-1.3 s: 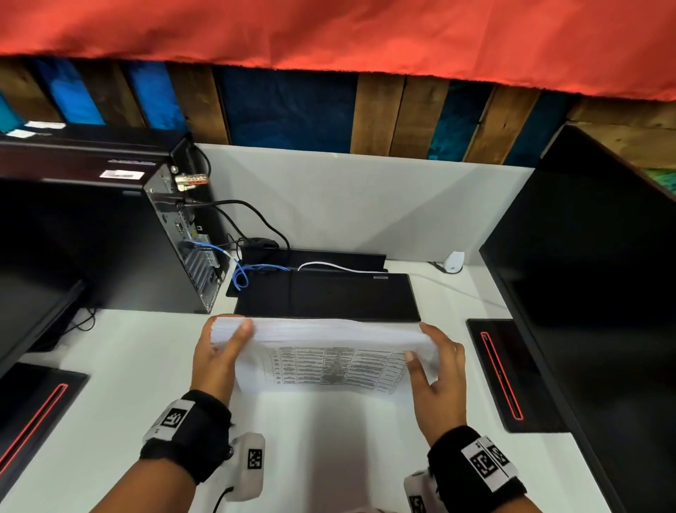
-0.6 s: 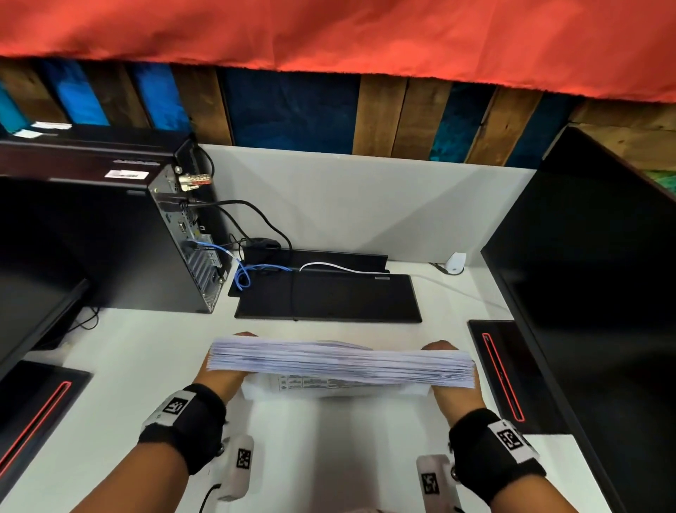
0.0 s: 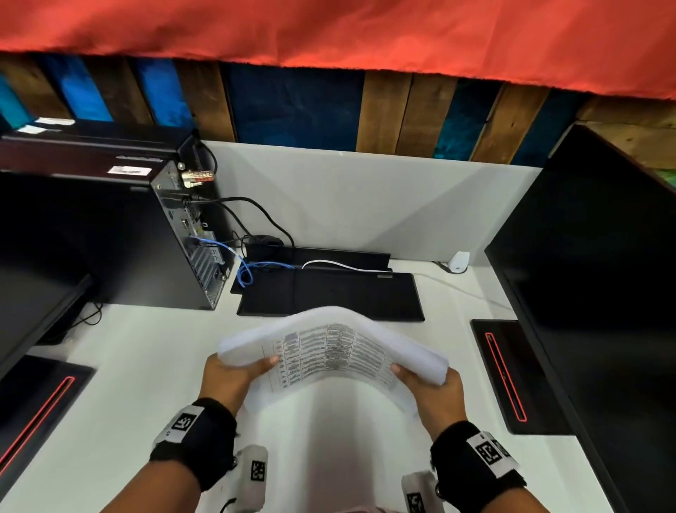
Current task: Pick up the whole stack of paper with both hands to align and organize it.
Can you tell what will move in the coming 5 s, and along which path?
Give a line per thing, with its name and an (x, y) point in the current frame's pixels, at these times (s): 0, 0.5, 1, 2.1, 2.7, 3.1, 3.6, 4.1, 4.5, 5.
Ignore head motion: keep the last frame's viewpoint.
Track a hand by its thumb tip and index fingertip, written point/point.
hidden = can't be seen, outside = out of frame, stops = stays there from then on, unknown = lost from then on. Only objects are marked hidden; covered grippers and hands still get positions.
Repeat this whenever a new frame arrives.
stack of printed white paper: (333, 346) (337, 351) (335, 352) (339, 353) (340, 352) (343, 357) (344, 347) (344, 344) (335, 346) (334, 351)
left hand: (279, 361)/(268, 343) (276, 360)/(265, 333) (279, 353)/(266, 327) (245, 305)/(255, 317) (247, 310)/(238, 309) (254, 357)/(263, 350) (272, 346)/(268, 330) (271, 335)/(268, 325) (280, 370)/(266, 354) (270, 358)/(261, 335)
right hand: (393, 367)/(403, 359) (404, 360)/(414, 346) (414, 349)/(428, 316) (431, 354)/(432, 331) (420, 363)/(454, 326) (432, 371)/(431, 355) (434, 355)/(436, 332) (431, 347)/(434, 337) (410, 368)/(416, 350) (418, 355)/(420, 334)

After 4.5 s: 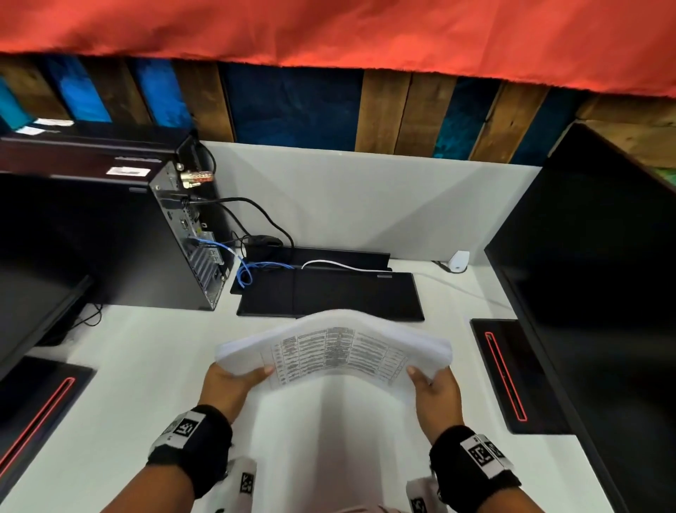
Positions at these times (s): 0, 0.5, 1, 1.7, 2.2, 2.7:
stack of printed white paper: (335, 346) (334, 351) (351, 355) (360, 333) (407, 395) (426, 421)
left hand: (279, 370)/(266, 354) (270, 358)/(261, 335) (289, 336)/(288, 316) (306, 339)/(304, 310) (366, 382)/(360, 376) (376, 405)/(370, 408)
right hand: (410, 368)/(415, 350) (418, 355)/(419, 334) (374, 336)/(367, 328) (399, 338)/(421, 323) (469, 390)/(470, 378) (480, 409)/(484, 404)

